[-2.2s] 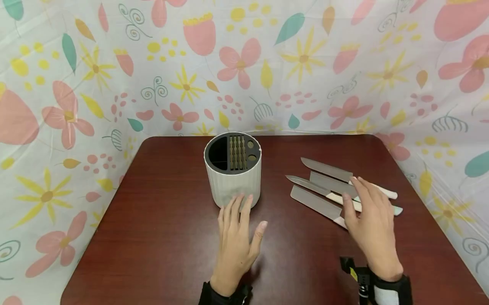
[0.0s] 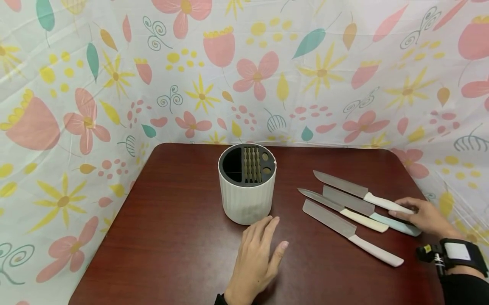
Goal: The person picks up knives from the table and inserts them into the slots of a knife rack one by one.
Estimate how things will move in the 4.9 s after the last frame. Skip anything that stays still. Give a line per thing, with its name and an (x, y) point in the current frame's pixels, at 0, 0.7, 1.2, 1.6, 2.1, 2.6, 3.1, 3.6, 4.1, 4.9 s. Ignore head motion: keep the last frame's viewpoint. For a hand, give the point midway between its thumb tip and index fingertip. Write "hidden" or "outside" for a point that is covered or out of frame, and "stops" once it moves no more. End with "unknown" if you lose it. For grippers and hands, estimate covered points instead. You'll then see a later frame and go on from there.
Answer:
white-handled knife: (364, 193) (369, 185) (369, 172) (371, 167) (372, 162) (372, 160) (363, 165) (362, 176) (353, 199) (354, 230)
left hand: (290, 229) (306, 232) (309, 230) (317, 227) (330, 224) (340, 217) (351, 213) (365, 209) (378, 214) (379, 232)
right hand: (400, 209) (410, 196) (411, 174) (410, 161) (409, 155) (408, 153) (401, 158) (390, 169) (376, 194) (370, 234)

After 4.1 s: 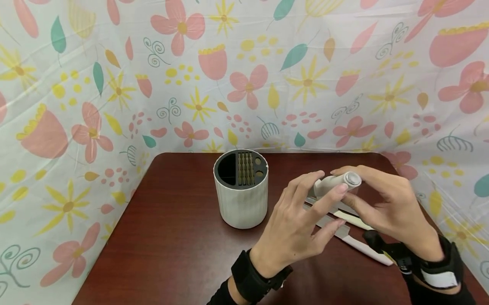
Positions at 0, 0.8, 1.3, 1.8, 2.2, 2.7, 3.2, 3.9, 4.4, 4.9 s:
white-handled knife: (322, 187) (323, 213) (322, 221) (313, 227) (306, 225) (276, 223) (258, 216) (232, 203) (231, 188) (232, 173)
left hand: (352, 205) (353, 220) (347, 227) (329, 228) (314, 219) (295, 215) (273, 210) (231, 210) (228, 191) (228, 175)
right hand: (348, 185) (339, 218) (342, 224) unknown

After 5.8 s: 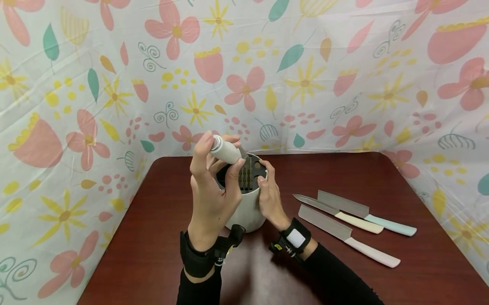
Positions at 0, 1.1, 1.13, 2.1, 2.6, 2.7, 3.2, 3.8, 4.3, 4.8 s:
white-handled knife: (235, 157) (240, 153) (240, 153) (243, 148) (245, 146) (246, 146) (248, 146) (251, 145) stops
left hand: (237, 148) (245, 144) (245, 144) (250, 136) (253, 135) (254, 135) (256, 133) (261, 132) stops

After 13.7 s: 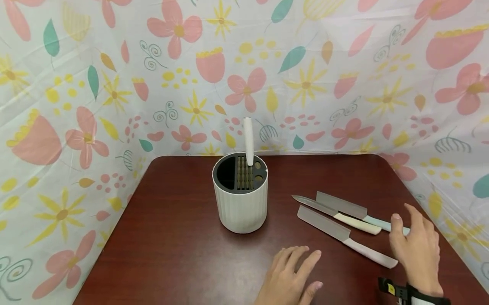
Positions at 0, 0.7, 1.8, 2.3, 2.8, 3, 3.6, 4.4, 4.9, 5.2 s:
blue-handled cleaver knife: (364, 214) (364, 214) (363, 214) (365, 211) (366, 199) (365, 195) (356, 183) (350, 176) (329, 182) (322, 190)
left hand: (329, 266) (345, 277) (346, 279) (346, 279) (344, 274) (344, 272) (337, 261) (324, 236) (324, 225) (323, 221)
right hand: (411, 209) (401, 228) (401, 230) (403, 224) (406, 206) (404, 199) (392, 177) (377, 165) (354, 172) (342, 177)

